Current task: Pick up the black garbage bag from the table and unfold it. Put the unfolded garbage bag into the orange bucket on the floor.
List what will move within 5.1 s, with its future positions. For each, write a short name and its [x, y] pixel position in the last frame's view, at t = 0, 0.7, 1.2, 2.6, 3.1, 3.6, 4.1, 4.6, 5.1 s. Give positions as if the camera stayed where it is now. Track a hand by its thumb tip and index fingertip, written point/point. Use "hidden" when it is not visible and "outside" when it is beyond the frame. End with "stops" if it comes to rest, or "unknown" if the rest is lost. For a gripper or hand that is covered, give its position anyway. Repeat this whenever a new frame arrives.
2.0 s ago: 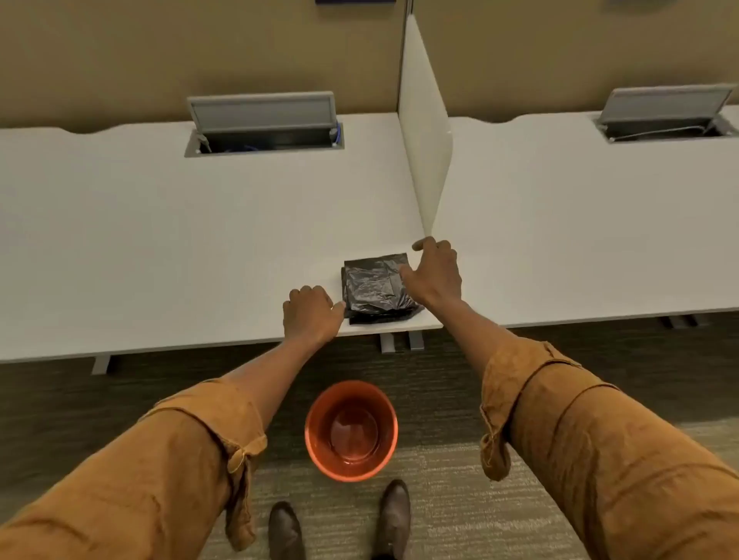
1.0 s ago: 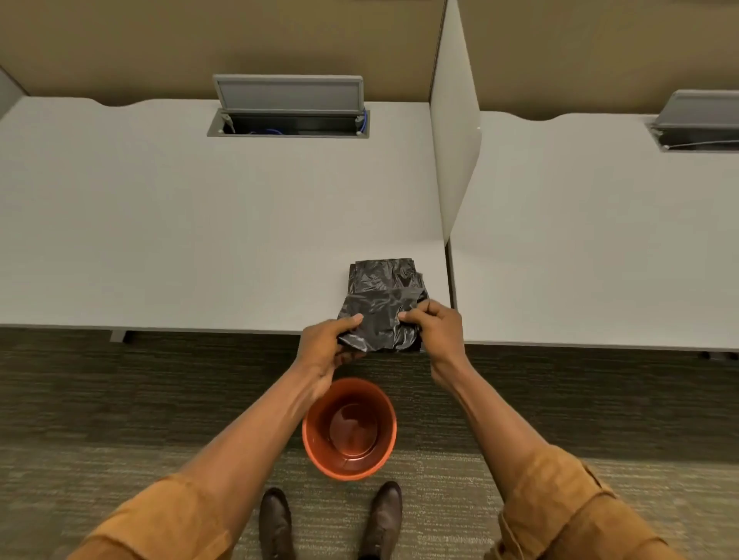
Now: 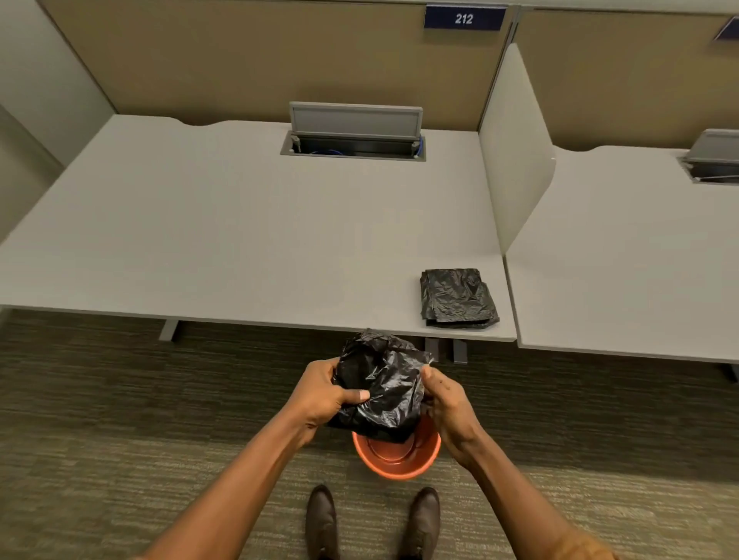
black garbage bag: [381, 384] [359, 401] [386, 427] [368, 416] [380, 419] [400, 447] [370, 438] [355, 446] [352, 443]
left hand: [369, 399]/[369, 376] [318, 377]/[333, 380] [334, 384]/[332, 402] [330, 379]/[329, 377] [359, 382]/[351, 379] [343, 413]/[346, 424] [289, 380]/[289, 411] [277, 401]/[286, 417] [280, 414]/[291, 409]
right hand: [413, 369]/[404, 372] [403, 402]/[400, 391] [426, 410]/[423, 400] [421, 445]/[434, 441] [385, 413]/[405, 395] [450, 390]/[444, 392] [435, 439]/[427, 428] [431, 431]/[427, 432] [436, 422]/[434, 419]

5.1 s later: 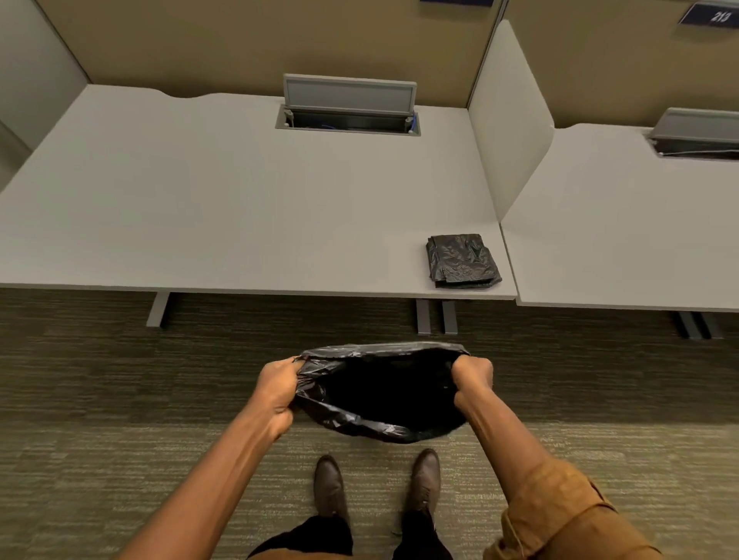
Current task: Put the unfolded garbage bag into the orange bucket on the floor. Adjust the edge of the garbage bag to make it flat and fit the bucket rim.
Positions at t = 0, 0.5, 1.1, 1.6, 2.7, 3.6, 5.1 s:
black garbage bag: [382, 390] [385, 383] [434, 383] [432, 384] [398, 405] [402, 411] [400, 390]
left hand: [316, 366]/[326, 362] [288, 372]/[294, 382] [339, 360]/[355, 359] [355, 374]/[356, 388] [340, 404]/[348, 408] [339, 406]/[341, 414] [368, 358]/[368, 359]
right hand: [456, 369]/[452, 367] [477, 350]/[464, 365] [511, 359]/[506, 388] [500, 356]/[497, 380] [448, 401]/[437, 410] [448, 413]/[439, 416] [429, 357]/[430, 362]

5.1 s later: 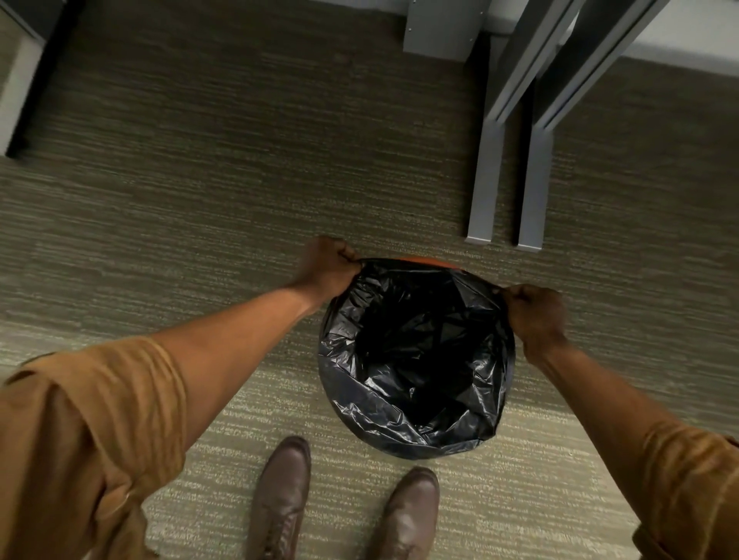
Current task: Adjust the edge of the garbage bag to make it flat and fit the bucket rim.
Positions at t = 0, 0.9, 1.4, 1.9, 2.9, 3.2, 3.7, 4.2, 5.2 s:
left hand: [359, 269]/[356, 272] [362, 263]/[357, 266] [334, 260]/[318, 266] [426, 480]/[380, 418] [424, 491]/[383, 419] [400, 401]/[393, 386] [395, 384]/[367, 343] [338, 378]/[329, 394] [365, 431]/[368, 428]
right hand: [495, 287]/[496, 299] [468, 282]/[466, 285] [524, 292]/[525, 299] [433, 394]/[437, 363] [379, 384]/[389, 340] [414, 377]/[415, 353] [423, 388]/[434, 369] [465, 405]/[487, 399] [475, 428]/[478, 427]

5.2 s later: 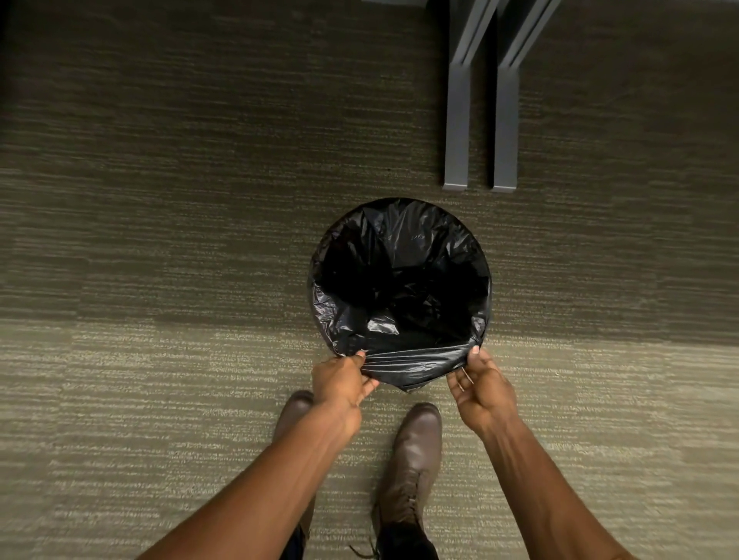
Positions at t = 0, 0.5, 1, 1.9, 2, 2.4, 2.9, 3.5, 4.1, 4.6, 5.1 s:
left hand: [363, 363]/[366, 360] [379, 360]/[381, 362] [362, 337]/[359, 357] [336, 331]/[328, 330] [336, 329]/[328, 328] [386, 354]/[386, 371] [391, 347]/[392, 359] [342, 246]/[339, 214] [412, 316]/[417, 293] [407, 269]/[413, 266] [321, 284]/[302, 276]
right hand: [464, 351]/[466, 349] [448, 349]/[450, 367] [461, 338]/[462, 347] [458, 282]/[477, 276] [459, 277]/[471, 274] [465, 276]/[471, 263] [469, 270]/[494, 272] [402, 355]/[423, 361] [441, 347]/[453, 345] stops

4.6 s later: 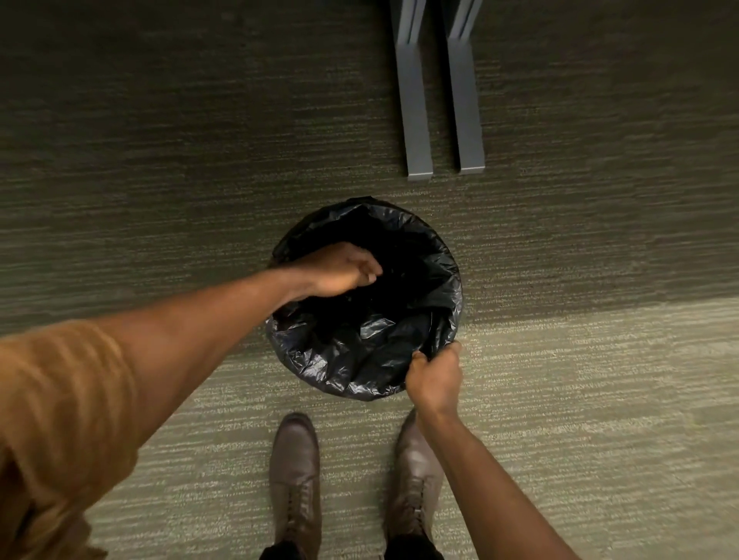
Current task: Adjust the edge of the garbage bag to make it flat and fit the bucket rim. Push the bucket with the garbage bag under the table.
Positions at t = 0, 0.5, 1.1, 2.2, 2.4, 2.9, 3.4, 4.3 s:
black garbage bag: [364, 298] [364, 297] [362, 299] [364, 297] [362, 298] [349, 262] [341, 140] [342, 125]
orange bucket: [364, 298] [364, 298] [364, 298] [364, 298] [364, 298] [351, 263] [344, 143] [344, 127]
left hand: [371, 279]/[378, 274] [281, 310]/[259, 304] [300, 348]/[281, 356] [355, 390]/[351, 388] [332, 375]/[326, 389] [286, 325]/[280, 323] [255, 169]/[254, 168] [265, 115]/[247, 122]
right hand: [422, 357]/[436, 349] [419, 354]/[432, 347] [442, 305]/[470, 304] [440, 290]/[457, 278] [440, 274]/[463, 261] [431, 273]/[445, 250] [406, 184]/[420, 170] [396, 159]/[423, 158]

